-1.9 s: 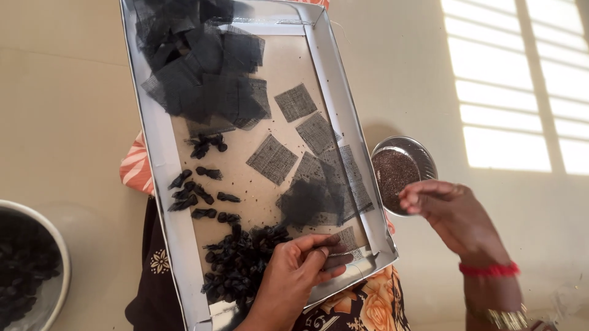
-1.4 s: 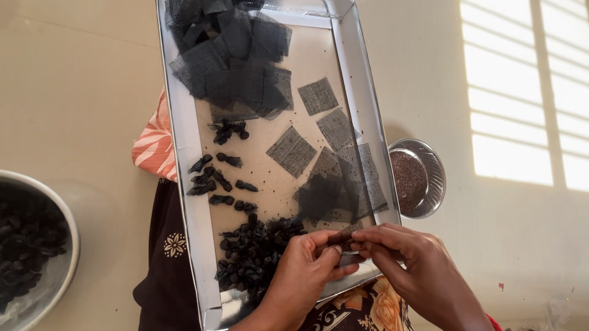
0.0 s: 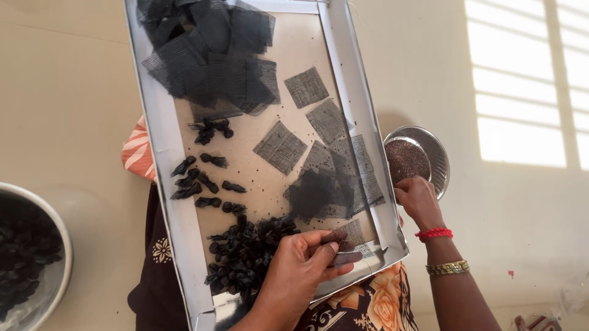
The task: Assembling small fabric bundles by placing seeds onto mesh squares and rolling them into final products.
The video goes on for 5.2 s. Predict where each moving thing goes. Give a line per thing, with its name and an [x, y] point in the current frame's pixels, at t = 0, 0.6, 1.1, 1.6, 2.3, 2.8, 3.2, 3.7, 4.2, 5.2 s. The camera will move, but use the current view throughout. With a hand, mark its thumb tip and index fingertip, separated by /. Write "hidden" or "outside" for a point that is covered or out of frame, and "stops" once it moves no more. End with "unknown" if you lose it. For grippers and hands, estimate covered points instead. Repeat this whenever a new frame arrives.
black mesh square: [348, 239] [347, 237] [348, 239] [353, 239] [352, 239] [354, 243] [356, 246] [360, 248] stops
left hand: [336, 241]/[350, 244] [336, 239]/[351, 244] [340, 239]/[358, 244] [343, 240]/[357, 247] [345, 243]/[359, 244] [347, 248]/[359, 245] [346, 246]/[358, 237] [346, 246]/[358, 236] [342, 253]/[359, 241] [355, 253]/[361, 246]
right hand: [395, 189]/[397, 185] [419, 195]/[421, 211] [366, 251]/[356, 233] [408, 227]/[399, 219] [366, 240]/[355, 234] [368, 241]/[360, 236] [368, 242]/[356, 236] [378, 245]/[365, 240] [376, 258]/[361, 237] [379, 246]/[371, 240]

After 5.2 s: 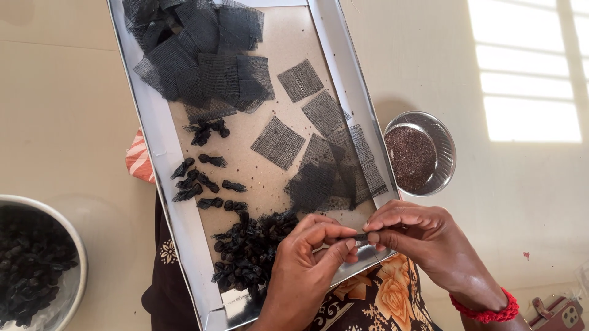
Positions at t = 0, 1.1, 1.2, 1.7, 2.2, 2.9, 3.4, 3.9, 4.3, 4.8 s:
black mesh square: [361, 237] [361, 234] [358, 236] [360, 237] [356, 240] [360, 245] [357, 249] [361, 245] [357, 240] [359, 247]
left hand: [352, 245]/[357, 238] [348, 237]/[354, 227] [353, 240]/[361, 229] [354, 245]/[357, 233] [349, 241]/[352, 233] [356, 254]/[358, 240] [352, 251]/[356, 242] [358, 257]/[356, 253] [342, 235]/[354, 235] [354, 256]/[357, 252]
right hand: [377, 236]/[368, 231] [380, 235]/[368, 223] [375, 236]/[363, 227] [369, 236]/[358, 229] [364, 247]/[352, 234] [363, 244]/[353, 238] [365, 257]/[352, 242] [370, 246]/[363, 245] [369, 246]/[361, 242] [366, 250]/[360, 244]

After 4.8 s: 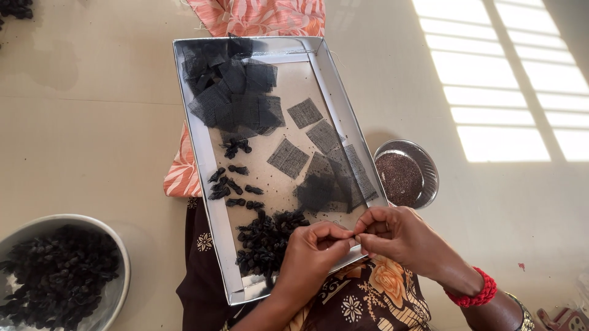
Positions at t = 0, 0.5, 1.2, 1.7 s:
left hand: [350, 243]/[353, 241] [338, 228]/[348, 220] [350, 240]/[355, 239] [351, 239]/[353, 236]

